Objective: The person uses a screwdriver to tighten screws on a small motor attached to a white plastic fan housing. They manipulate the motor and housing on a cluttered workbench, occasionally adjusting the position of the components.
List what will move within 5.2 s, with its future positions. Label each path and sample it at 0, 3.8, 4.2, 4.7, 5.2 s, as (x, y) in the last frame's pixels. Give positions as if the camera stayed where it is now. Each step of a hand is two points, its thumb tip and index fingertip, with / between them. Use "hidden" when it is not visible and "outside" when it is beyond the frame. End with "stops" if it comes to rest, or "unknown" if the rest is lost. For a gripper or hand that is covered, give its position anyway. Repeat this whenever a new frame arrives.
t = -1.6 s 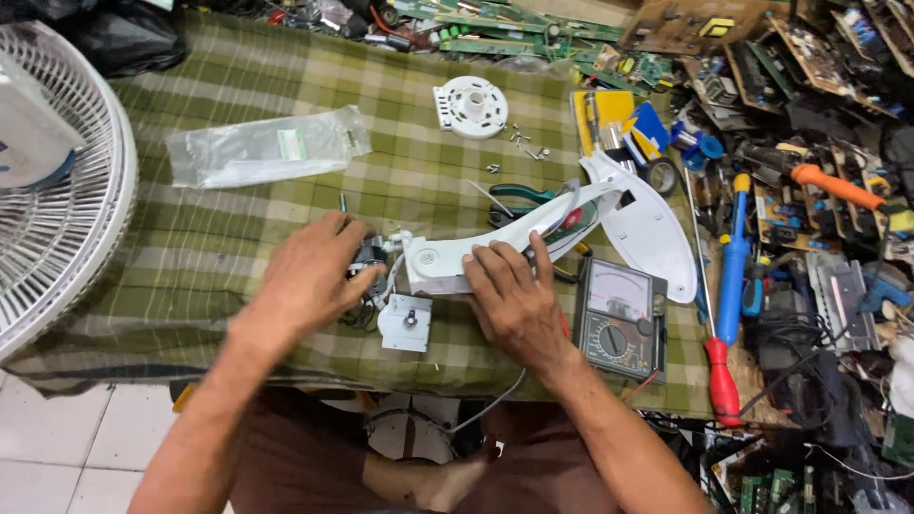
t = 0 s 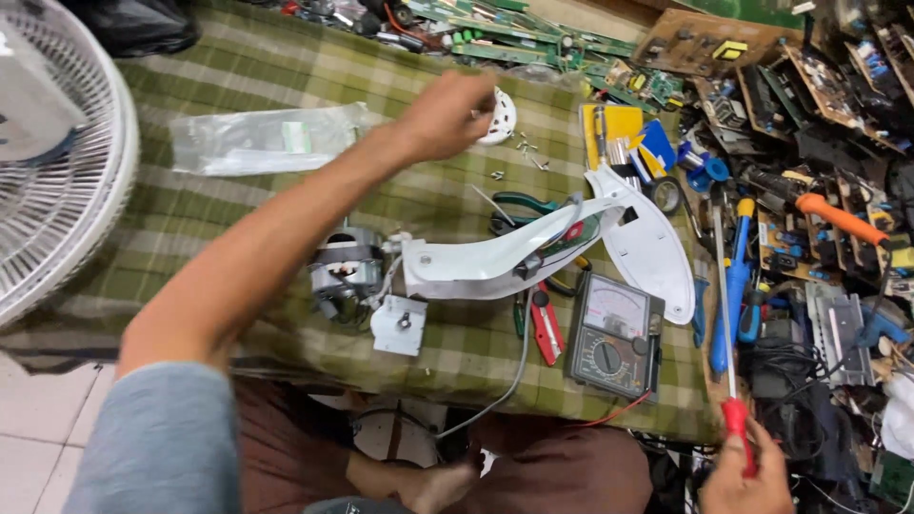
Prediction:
long red-handled screwdriver: (730, 364) (471, 405) (485, 404) stops
left hand: (489, 115)/(490, 118) (353, 217)/(354, 224) (359, 239)/(356, 227) stops
right hand: (734, 433)/(749, 418) outside/(531, 493) outside/(556, 496) outside/(548, 490) (547, 504)/(559, 492)

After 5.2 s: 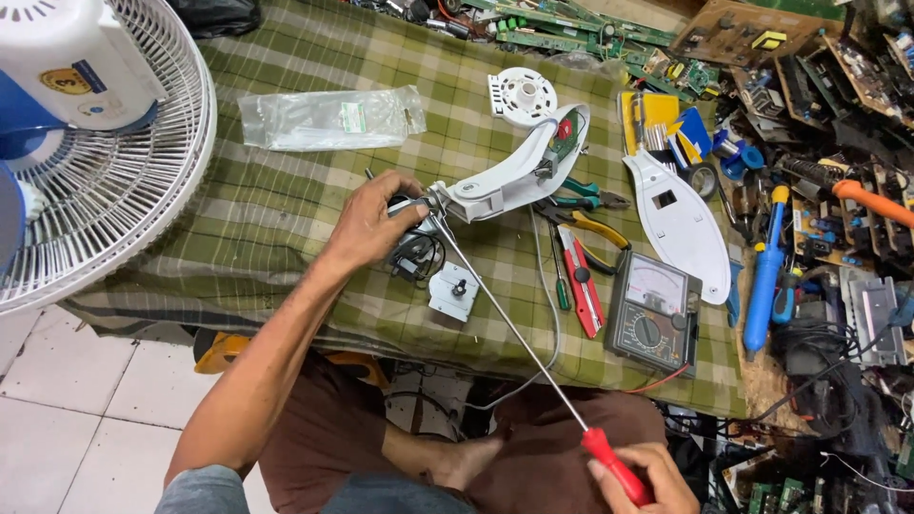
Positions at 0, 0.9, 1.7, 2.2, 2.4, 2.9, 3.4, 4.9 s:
left hand: (422, 205)/(419, 198) (422, 206)/(421, 196) (421, 206)/(425, 193) (416, 199)/(427, 185) (418, 202)/(420, 170) (417, 201)/(428, 191) (418, 199)/(428, 193) (452, 196)/(425, 195)
right hand: (596, 462)/(608, 452) (587, 451)/(600, 446) (582, 459)/(603, 443) (591, 448)/(595, 437) (585, 451)/(596, 433) (587, 456)/(604, 450) (600, 457)/(602, 443) (612, 475)/(619, 443)

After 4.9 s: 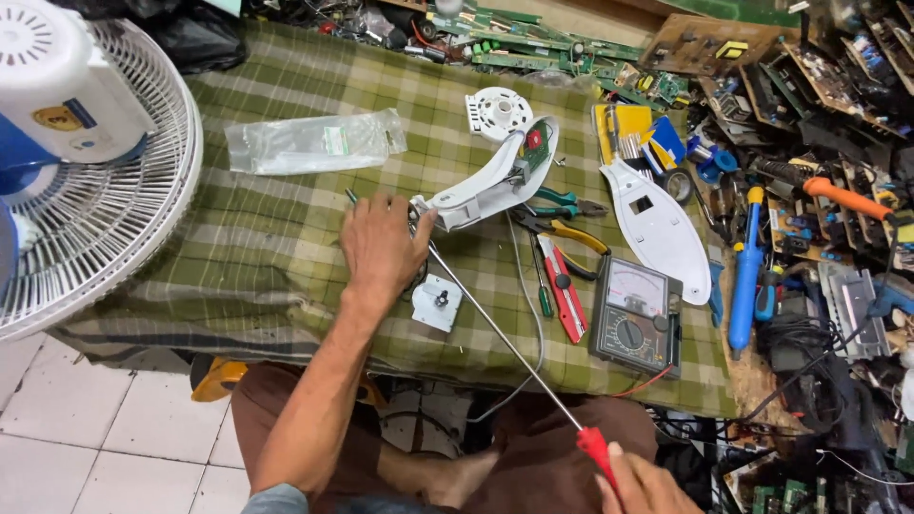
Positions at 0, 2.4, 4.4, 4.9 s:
long red-handled screwdriver: (533, 371) (530, 373) (523, 399) (541, 372)
small grey fan motor: (410, 246) (392, 252) stops
left hand: (430, 209)/(405, 209) (418, 189)/(402, 219) (429, 192)/(400, 218) (401, 193)/(384, 225)
right hand: (599, 478)/(604, 445) (586, 487)/(603, 438) (618, 475)/(609, 481) (601, 468)/(607, 429)

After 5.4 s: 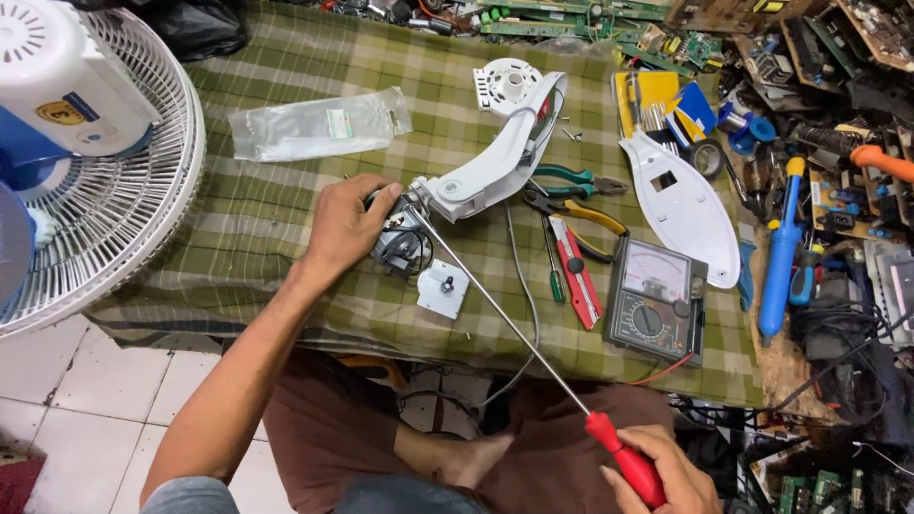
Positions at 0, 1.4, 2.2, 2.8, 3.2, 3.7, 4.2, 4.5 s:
long red-handled screwdriver: (544, 361) (548, 358) (528, 397) (513, 403) (497, 404) (484, 407) (487, 415) (486, 417)
small grey fan motor: (397, 238) (405, 234) (383, 222) (382, 221) (381, 223) (382, 223) (376, 232) (376, 231)
curved white plastic fan housing arm: (506, 160) (502, 156) (532, 182) (530, 183) (529, 185) (527, 184) (514, 186) (513, 185)
left hand: (396, 187)/(400, 187) (425, 198)/(403, 204) (397, 211)/(403, 183) (396, 209)/(402, 183) (395, 211)/(401, 184) (397, 211)/(401, 183) (393, 222)/(393, 192) (391, 219)/(393, 192)
right hand: (603, 464)/(620, 436) (617, 465)/(622, 422) (589, 510)/(598, 469) (566, 509)/(575, 470) (543, 509)/(548, 472) outside/(530, 483) outside/(534, 486) outside/(533, 486)

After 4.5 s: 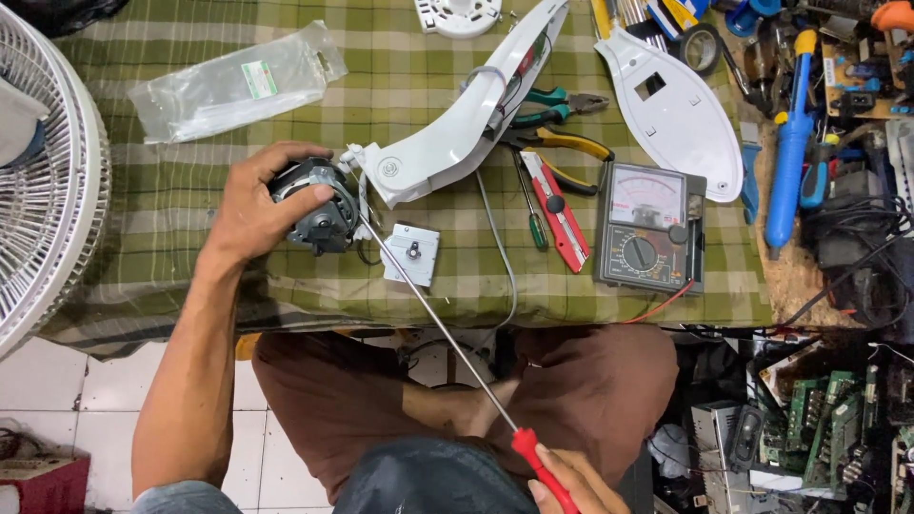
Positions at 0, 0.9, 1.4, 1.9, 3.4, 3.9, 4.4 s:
long red-handled screwdriver: (480, 380) (482, 381) (488, 373) (497, 366) hidden (505, 368) (565, 340)
small grey fan motor: (317, 206) (318, 224) (318, 222) stops
curved white plastic fan housing arm: (468, 124) (465, 127) (462, 118) (470, 110) (469, 110) (469, 106) (458, 111)
left hand: (329, 190)/(330, 156) (368, 170)/(347, 134) (363, 176)/(351, 135) (360, 182)/(353, 136) (356, 187)/(353, 158) (350, 188)/(350, 149) (340, 131)/(346, 159)
right hand: (536, 481)/(535, 442) (539, 480)/(535, 445) (556, 472)/(553, 437) (562, 455)/(560, 436) unknown

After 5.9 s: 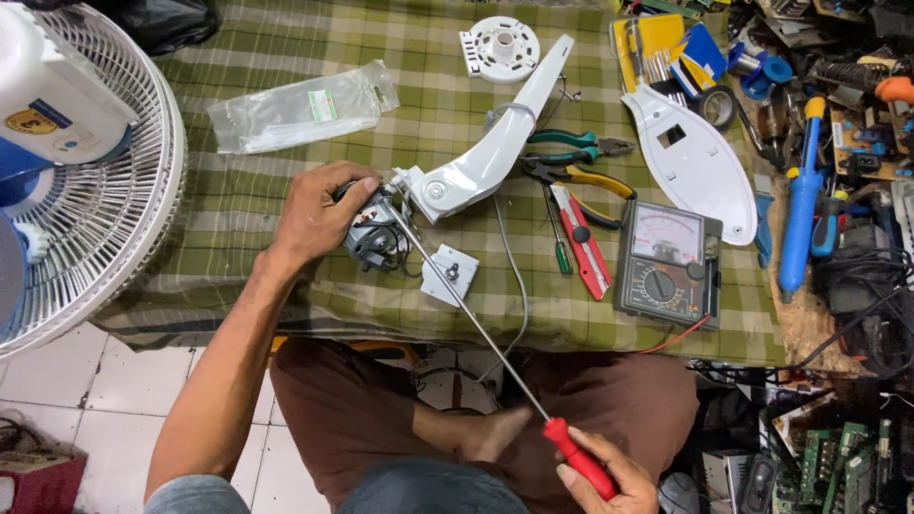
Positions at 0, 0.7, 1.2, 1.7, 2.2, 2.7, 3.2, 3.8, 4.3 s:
long red-handled screwdriver: (508, 367) (506, 368) (505, 367) (507, 367) (518, 369) (518, 368) (527, 386) (507, 383) (501, 376)
small grey fan motor: (374, 231) (375, 232) (375, 230) (375, 230) (383, 233) (380, 228) (379, 226) (360, 222) (356, 223)
left hand: (374, 182)/(382, 180) (374, 180)/(381, 179) (375, 180)/(382, 179) (392, 200)/(384, 188) (400, 183)/(384, 195) (378, 188)/(382, 187) (400, 194)/(384, 188) (384, 184)/(389, 172) (384, 183)/(388, 172)
right hand: (561, 465)/(573, 430) (556, 467)/(568, 431) (558, 464)/(564, 428) (556, 462)/(565, 426) (587, 457)/(575, 433) (585, 453)/(580, 428) (584, 497)/(587, 451) (566, 493)/(566, 455) (559, 480)/(559, 450)

